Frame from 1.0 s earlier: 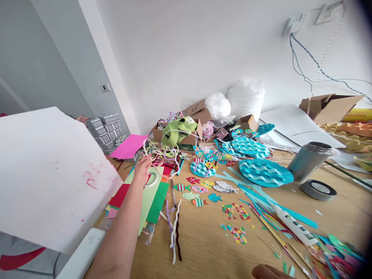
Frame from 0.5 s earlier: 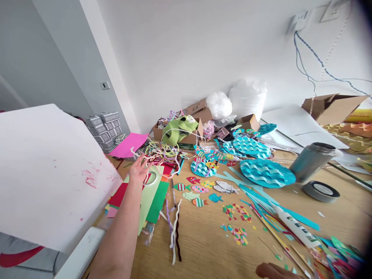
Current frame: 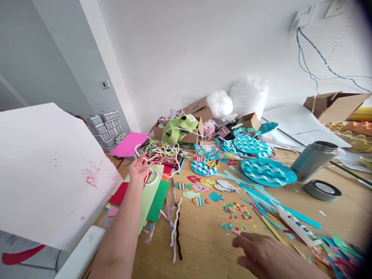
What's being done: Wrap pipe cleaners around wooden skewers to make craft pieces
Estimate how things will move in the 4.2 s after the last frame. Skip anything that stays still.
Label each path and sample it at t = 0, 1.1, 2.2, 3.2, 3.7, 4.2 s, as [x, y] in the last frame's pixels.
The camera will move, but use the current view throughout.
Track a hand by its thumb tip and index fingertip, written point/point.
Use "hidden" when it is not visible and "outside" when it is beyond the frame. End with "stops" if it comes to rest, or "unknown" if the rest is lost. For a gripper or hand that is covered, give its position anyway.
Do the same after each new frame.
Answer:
long white pipe cleaner: [145, 157] [143, 156] [177, 216] [193, 260] outside [184, 262]
dark brown pipe cleaner: hidden [157, 171] [184, 238] [224, 236] [208, 248] [204, 232]
left hand: [138, 159]/[141, 157] [137, 154]/[137, 150] [169, 202]/[166, 188] [203, 253]/[203, 240] [202, 237]/[204, 239] [191, 223]/[191, 220]
right hand: [235, 244]/[230, 247] [164, 161]/[158, 157] [202, 249]/[188, 227] [227, 242]/[229, 242] [211, 274]/[207, 266] [225, 251]/[211, 227]

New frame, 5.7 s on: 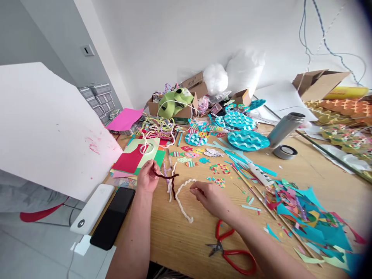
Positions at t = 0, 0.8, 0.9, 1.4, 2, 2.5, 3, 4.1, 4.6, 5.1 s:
long white pipe cleaner: [177, 195] [177, 195] [177, 195] [190, 196] [209, 190] [206, 185] [209, 183] [221, 194] [234, 189] [227, 189]
short white pipe cleaner: [171, 183] [191, 171] [203, 168] [222, 166] [212, 149] [207, 147] [204, 146] [193, 152] [201, 146] [201, 145]
dark brown pipe cleaner: [167, 177] [169, 197] [177, 203] stops
left hand: [156, 160]/[155, 165] [170, 172]/[167, 177] [176, 174]/[176, 176] [187, 174]/[189, 175] [210, 159]/[206, 162] [200, 146]/[201, 148] [191, 142]/[187, 145] [183, 145]/[176, 151] [185, 146]/[185, 146] [193, 148]/[194, 147]
right hand: [192, 188]/[192, 195] [187, 163]/[192, 171] [198, 160]/[202, 169] [216, 158]/[216, 167] [208, 149]/[205, 157] [201, 153]/[199, 161] [202, 153]/[202, 164] [204, 161]/[199, 163] [201, 153]/[207, 164] [200, 153]/[205, 165]

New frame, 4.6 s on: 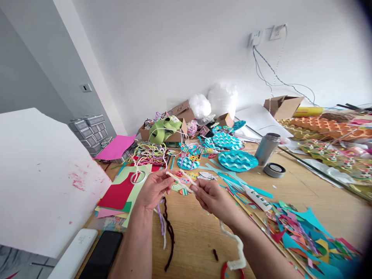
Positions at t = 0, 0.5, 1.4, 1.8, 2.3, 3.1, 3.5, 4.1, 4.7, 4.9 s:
long white pipe cleaner: [224, 230] [218, 231] [206, 224] [203, 213] [194, 209] [190, 209] [179, 190] [188, 203] [190, 234] [190, 236]
short white pipe cleaner: [187, 179] [187, 178] [182, 183] [174, 181] [172, 180] [172, 182] [166, 178] [172, 181] [190, 202] [195, 205]
red-handled scissors: [232, 272] [232, 272] [232, 272] [232, 272] [232, 272] [232, 272] [232, 272] [232, 272] [232, 272] outside
left hand: [173, 178]/[174, 177] [181, 180]/[183, 178] [180, 174]/[181, 174] [166, 168]/[165, 166] [158, 167]/[158, 165] [160, 166]/[159, 165] [156, 167]/[156, 166] [168, 171]/[169, 171] [196, 189]/[198, 191] [202, 193]/[203, 196]
right hand: [190, 185]/[198, 196] [189, 185]/[196, 197] [191, 184]/[185, 200] [187, 198]/[188, 206] [193, 183]/[189, 199] [187, 188]/[180, 203] [183, 194]/[184, 204] [196, 203]/[192, 202] [232, 274]/[226, 273] [234, 276]/outside

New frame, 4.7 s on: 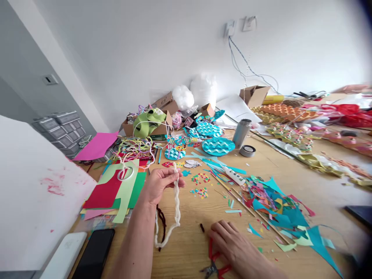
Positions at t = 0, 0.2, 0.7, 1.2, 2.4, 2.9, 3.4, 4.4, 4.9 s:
long white pipe cleaner: [177, 213] [177, 215] [184, 210] [195, 219] [197, 243] [196, 246] [196, 256] [210, 225] [205, 227]
short white pipe cleaner: [176, 186] [180, 188] [191, 191] [207, 203] hidden hidden hidden [211, 206] [198, 195]
red-handled scissors: [216, 265] [218, 267] [224, 223] [223, 213] [257, 255] [259, 264] outside [230, 208] [214, 221]
left hand: [181, 174]/[182, 176] [186, 177]/[188, 180] [200, 187]/[202, 190] [218, 206]/[215, 213] [237, 227]/[237, 236] [237, 235]/[241, 247] [243, 259]/[250, 273] [217, 188]/[218, 189] [197, 175]/[194, 173]
right hand: [216, 238]/[211, 239] [217, 240]/[216, 244] [237, 214]/[237, 221] [232, 212]/[225, 208] [242, 255]/[244, 260] [238, 260]/[256, 275] [251, 276]/outside [211, 202]/[212, 207] [199, 217]/[209, 231]

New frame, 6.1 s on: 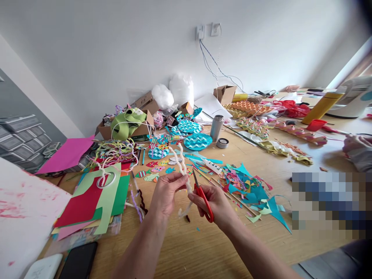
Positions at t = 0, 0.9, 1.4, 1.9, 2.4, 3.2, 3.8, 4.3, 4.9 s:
long white pipe cleaner: [189, 190] [186, 197] [187, 200] [190, 201] [195, 205] [198, 208] [197, 204] [195, 196] [165, 167]
short white pipe cleaner: [183, 166] [188, 171] [191, 173] [193, 174] [197, 178] [201, 180] [199, 179] [197, 179] [163, 161]
red-handled scissors: [201, 195] [216, 216] [209, 213] [211, 216] [217, 221] [221, 226] [219, 223] [220, 223] [221, 229]
left hand: [190, 177]/[190, 179] [193, 180]/[193, 182] [195, 182]/[195, 185] [197, 184]/[197, 188] [199, 187]/[199, 191] [203, 190]/[203, 197] [199, 190]/[201, 196] [196, 188]/[198, 194] [170, 168]/[170, 169]
right hand: [187, 196]/[196, 203] [207, 223]/[222, 222] [199, 222]/[217, 219] [200, 223]/[222, 224] [205, 227]/[227, 231] [209, 230]/[234, 234] [208, 228]/[233, 228] [209, 226]/[230, 230] [214, 239]/[217, 225]

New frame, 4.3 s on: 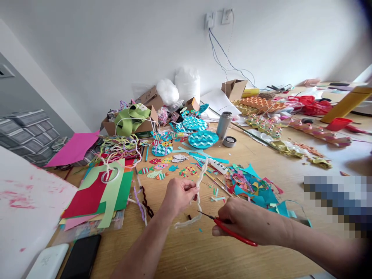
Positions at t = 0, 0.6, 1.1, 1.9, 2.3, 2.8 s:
long white pipe cleaner: [199, 198] [168, 166] [180, 179] [189, 176] stops
short white pipe cleaner: [201, 179] [166, 160] [177, 173] [187, 169] [182, 168] [181, 168]
red-handled scissors: [224, 227] [225, 233] [234, 223] [222, 194] [213, 194] [212, 189]
left hand: [200, 188]/[201, 196] [173, 167]/[173, 168] [183, 182]/[185, 183] [195, 180]/[195, 179] [190, 176]/[191, 174] [185, 172]/[186, 170]
right hand: [212, 230]/[235, 235] [217, 243]/[220, 228] [222, 230]/[216, 207] [208, 189]/[206, 196] [197, 197]/[197, 192] [201, 190]/[204, 195]

